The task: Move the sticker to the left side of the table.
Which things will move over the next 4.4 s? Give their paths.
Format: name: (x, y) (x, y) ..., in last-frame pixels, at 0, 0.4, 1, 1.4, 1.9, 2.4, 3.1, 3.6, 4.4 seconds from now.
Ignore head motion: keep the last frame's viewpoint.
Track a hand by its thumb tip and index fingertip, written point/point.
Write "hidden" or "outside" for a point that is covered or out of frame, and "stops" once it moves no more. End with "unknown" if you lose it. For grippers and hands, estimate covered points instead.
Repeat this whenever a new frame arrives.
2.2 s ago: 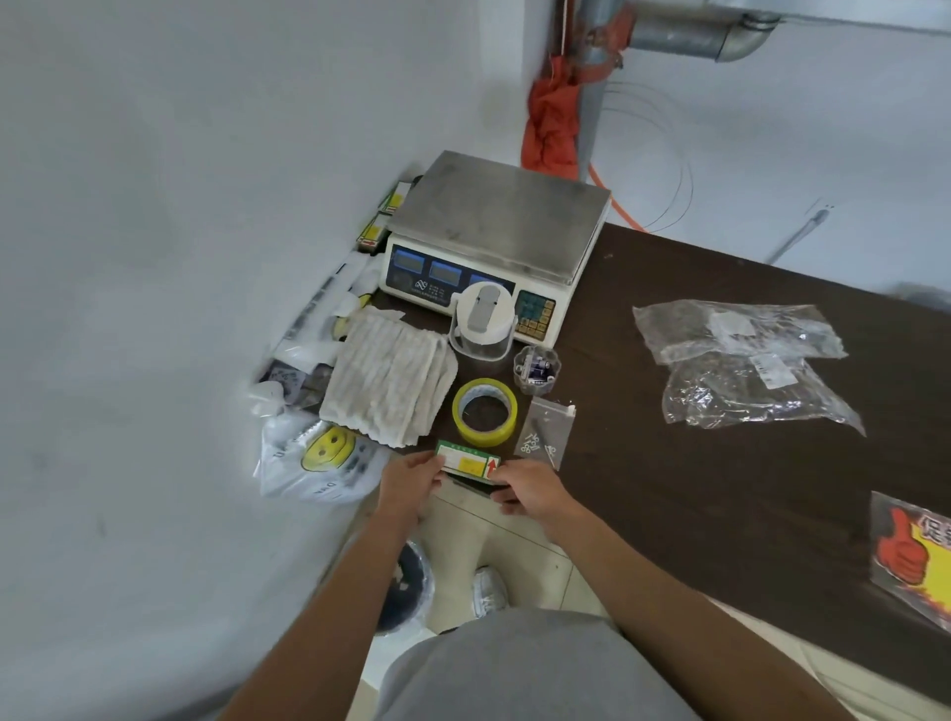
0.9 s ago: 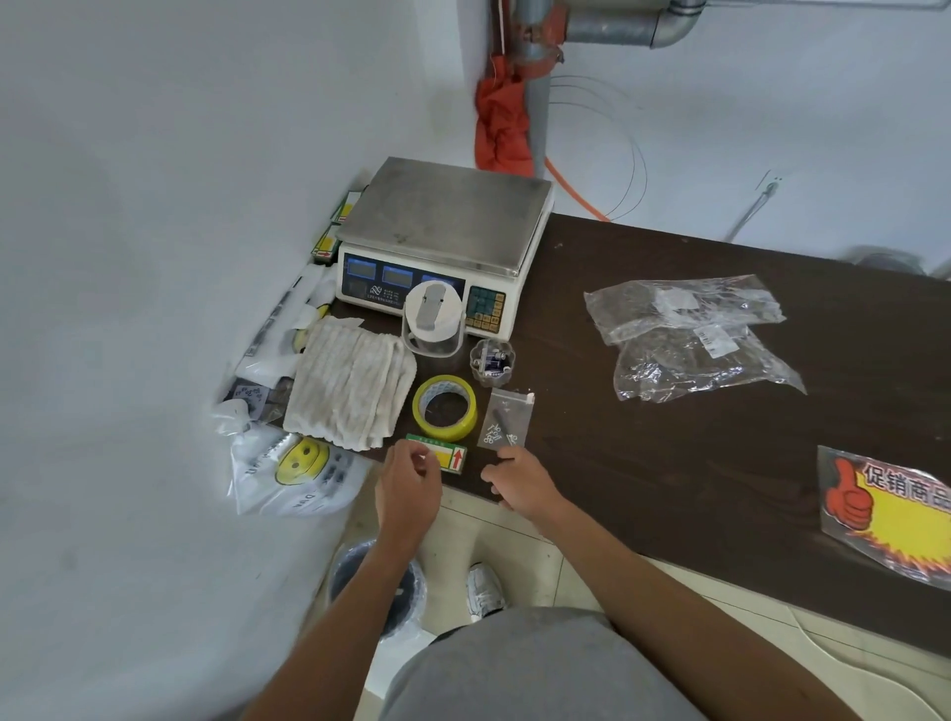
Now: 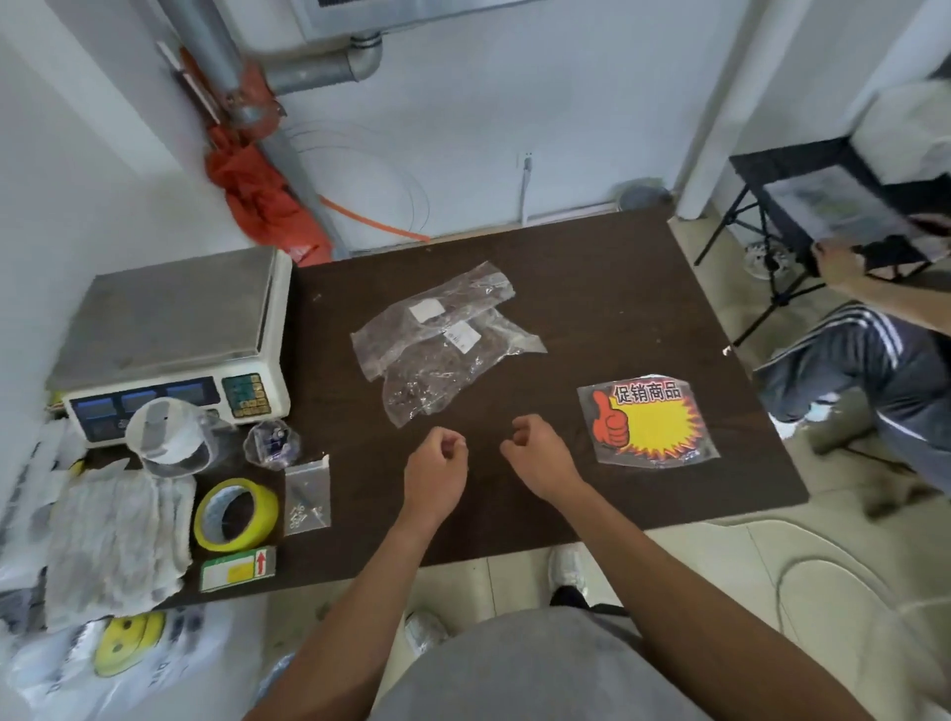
yellow and red thumbs-up sticker pack: (648, 421) (639, 421) (627, 431) (572, 445) (485, 476) (399, 473) (337, 379) (337, 379) (336, 389)
left hand: (461, 442)/(467, 446) (562, 417)/(566, 422) (586, 418)/(594, 423) (532, 435)/(538, 442) (437, 483)/(433, 491) (340, 511)/(348, 513) (314, 435)/(321, 429) (335, 440)/(347, 437) (360, 437)/(371, 435)
right hand: (501, 443)/(515, 424) (627, 408)/(642, 397) (666, 430)/(698, 421) (612, 423)/(630, 433) (509, 439)/(504, 456) (413, 434)/(402, 448) (343, 411)/(326, 411) (331, 395)/(337, 391) (336, 390)/(341, 392)

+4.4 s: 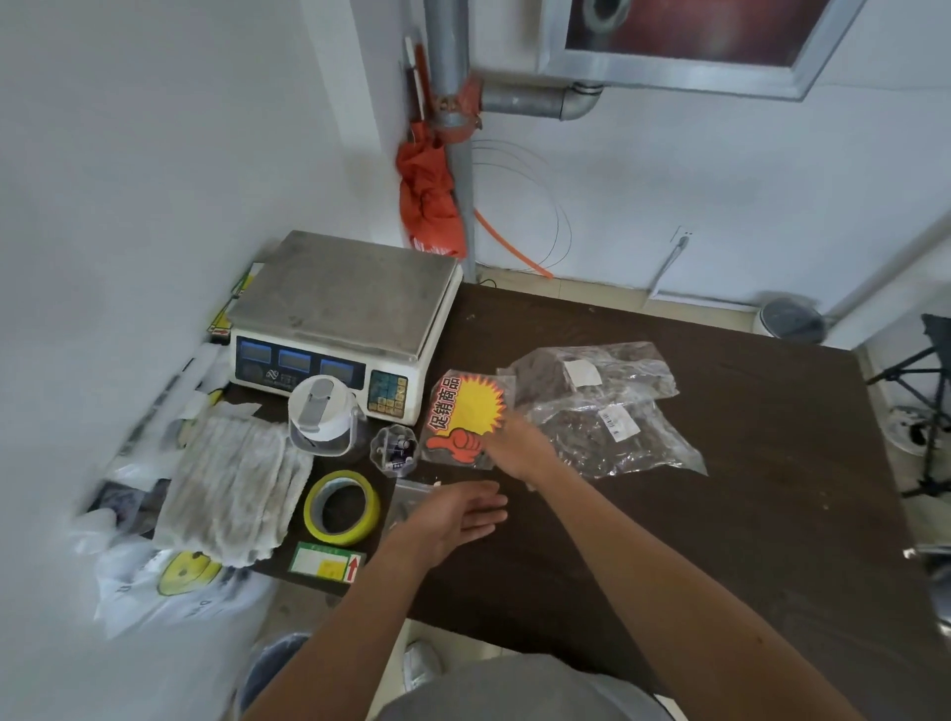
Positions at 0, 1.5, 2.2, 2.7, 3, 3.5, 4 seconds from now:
long clear plastic packaging bag: (588, 375) (599, 375) (641, 413) (667, 502) (656, 531) (652, 586) (653, 589)
crumpled clear plastic packaging bag: (617, 439) (617, 439) (644, 463) (652, 553) (638, 584) (621, 630) (621, 640)
left hand: (493, 490)/(500, 489) (552, 428)/(553, 411) (565, 450)/(576, 447) (588, 546)/(598, 532) (583, 589)/(594, 570) (544, 642)/(566, 612) (513, 604)/(525, 584)
right hand: (481, 429)/(477, 429) (636, 479)/(636, 480) (637, 482)/(630, 480) (647, 573)/(634, 572) (646, 606)/(632, 606) (633, 651)/(617, 654) (575, 641)/(559, 651)

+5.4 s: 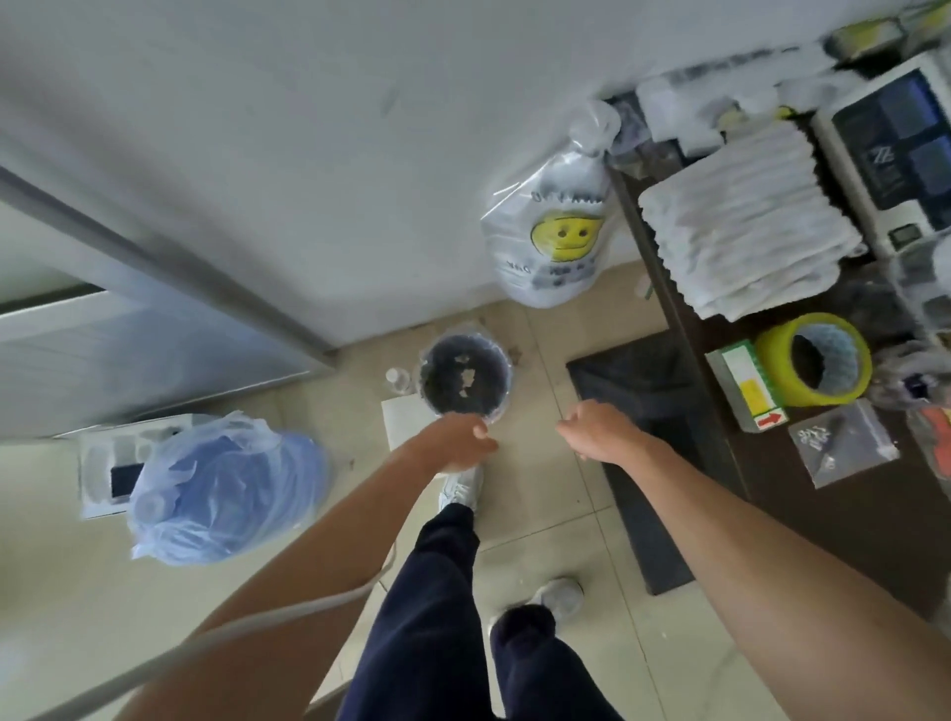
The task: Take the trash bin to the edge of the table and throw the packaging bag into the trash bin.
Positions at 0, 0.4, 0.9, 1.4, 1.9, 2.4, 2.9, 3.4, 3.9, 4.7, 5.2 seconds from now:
gray trash bin with plastic liner: (465, 376) (465, 376) (465, 376) (463, 377) (470, 369) (473, 380) (522, 413) (601, 532) (693, 658) outside (713, 717)
left hand: (495, 443)/(487, 439) (476, 397)/(472, 411) (433, 388)/(437, 404) (434, 398)/(430, 403) (444, 394)/(439, 399) (436, 406)/(436, 406) (462, 448)/(464, 448) (507, 566)/(510, 566) (598, 689)/(595, 695) outside/(638, 709) (646, 667)/(639, 645)
right hand: (562, 422)/(573, 436) (524, 404)/(535, 410) (489, 403)/(495, 412) (486, 406)/(492, 411) (496, 402)/(498, 408) (515, 417)/(511, 428) (554, 470)/(552, 479) (659, 633)/(648, 641) outside outside outside

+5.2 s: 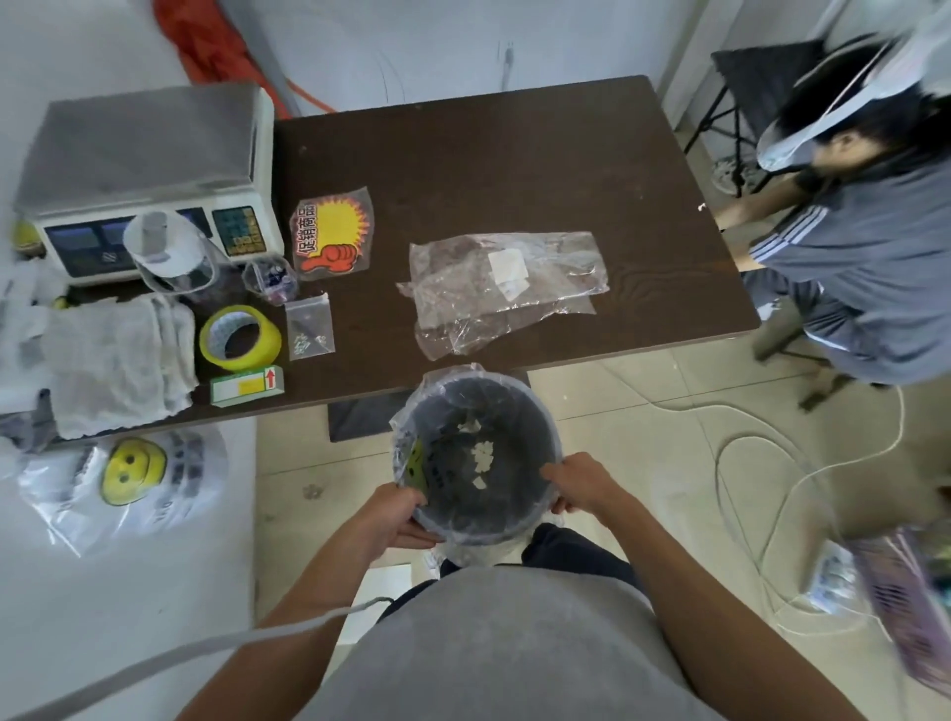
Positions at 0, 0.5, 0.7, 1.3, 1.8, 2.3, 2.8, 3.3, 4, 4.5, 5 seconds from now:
long clear plastic packaging bag: (508, 272) (508, 272) (508, 272) (508, 272) (505, 271) (491, 263) (460, 389) (487, 428) (478, 447) stops
crumpled clear plastic packaging bag: (483, 323) (483, 323) (483, 323) (483, 323) (483, 323) (483, 323) (483, 323) (483, 323) (483, 323) (479, 303) (501, 305)
gray trash bin with plastic liner: (475, 456) (473, 468) (472, 455) (491, 444) (493, 442) (493, 443) (490, 446) (494, 434) (492, 440) stops
left hand: (424, 506)/(422, 501) (419, 517)/(425, 514) (419, 507)/(425, 508) (439, 497)/(449, 507) (439, 492)/(446, 502) (438, 494)/(443, 503) (434, 494)/(445, 505) (437, 491)/(452, 500) stops
right hand: (546, 471)/(549, 494) (551, 476)/(551, 497) (555, 452)/(551, 470) (567, 374)/(571, 365) (496, 323)/(493, 266) (498, 277)/(484, 264) (477, 411)/(459, 403) (468, 469)/(472, 483) (446, 373)/(440, 360) (463, 337)/(465, 297) (477, 350)/(478, 314)

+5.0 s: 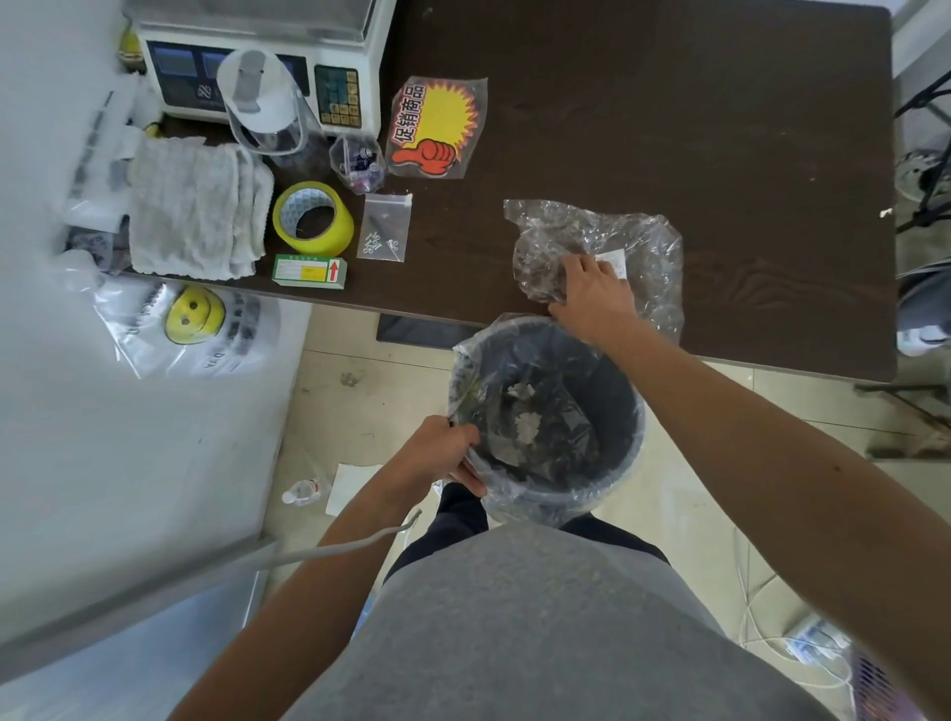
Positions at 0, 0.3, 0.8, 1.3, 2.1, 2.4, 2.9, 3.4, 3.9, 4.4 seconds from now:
crumpled clear plastic packaging bag: (597, 265) (601, 261) (555, 310) (543, 401) (477, 412) (402, 453) (368, 435) stops
gray trash bin with plastic liner: (545, 413) (548, 412) (542, 415) (559, 407) (508, 407) (440, 421) (301, 468) (274, 458) (298, 457) (326, 444)
left hand: (471, 441)/(479, 455) (471, 440)/(479, 451) (470, 440)/(478, 452) (477, 436)/(484, 451) (424, 451)/(433, 469) (370, 501)/(392, 507) (293, 567)/(308, 566) (262, 536)/(275, 537) (283, 522)/(291, 523) (319, 492)/(323, 493)
right hand: (554, 307)/(568, 266) (573, 277)/(563, 268) (534, 341)/(528, 346) (520, 439)/(520, 439) (480, 455)/(476, 430) (433, 452)/(429, 452) (338, 450)/(298, 415) (288, 431)/(295, 425) (310, 438)/(318, 435) (346, 426)/(351, 426)

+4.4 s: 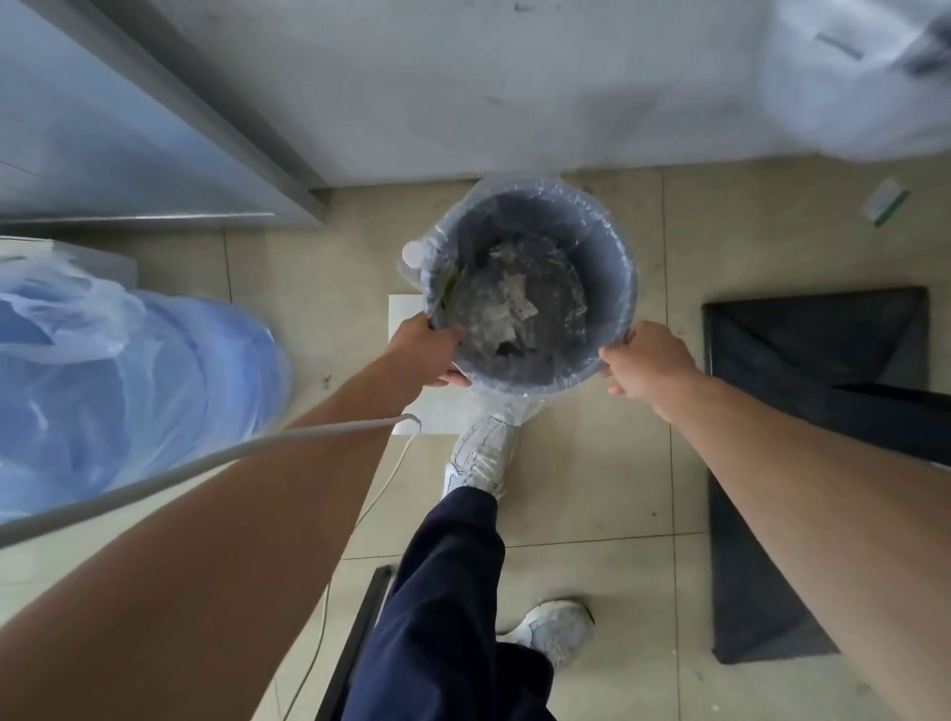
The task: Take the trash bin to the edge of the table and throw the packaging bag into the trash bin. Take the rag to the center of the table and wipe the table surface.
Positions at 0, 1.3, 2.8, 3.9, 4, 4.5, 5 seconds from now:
left hand: (456, 331)/(453, 333) (470, 306)/(477, 335) unknown
right hand: (605, 353)/(604, 357) (666, 402)/(673, 362) unknown

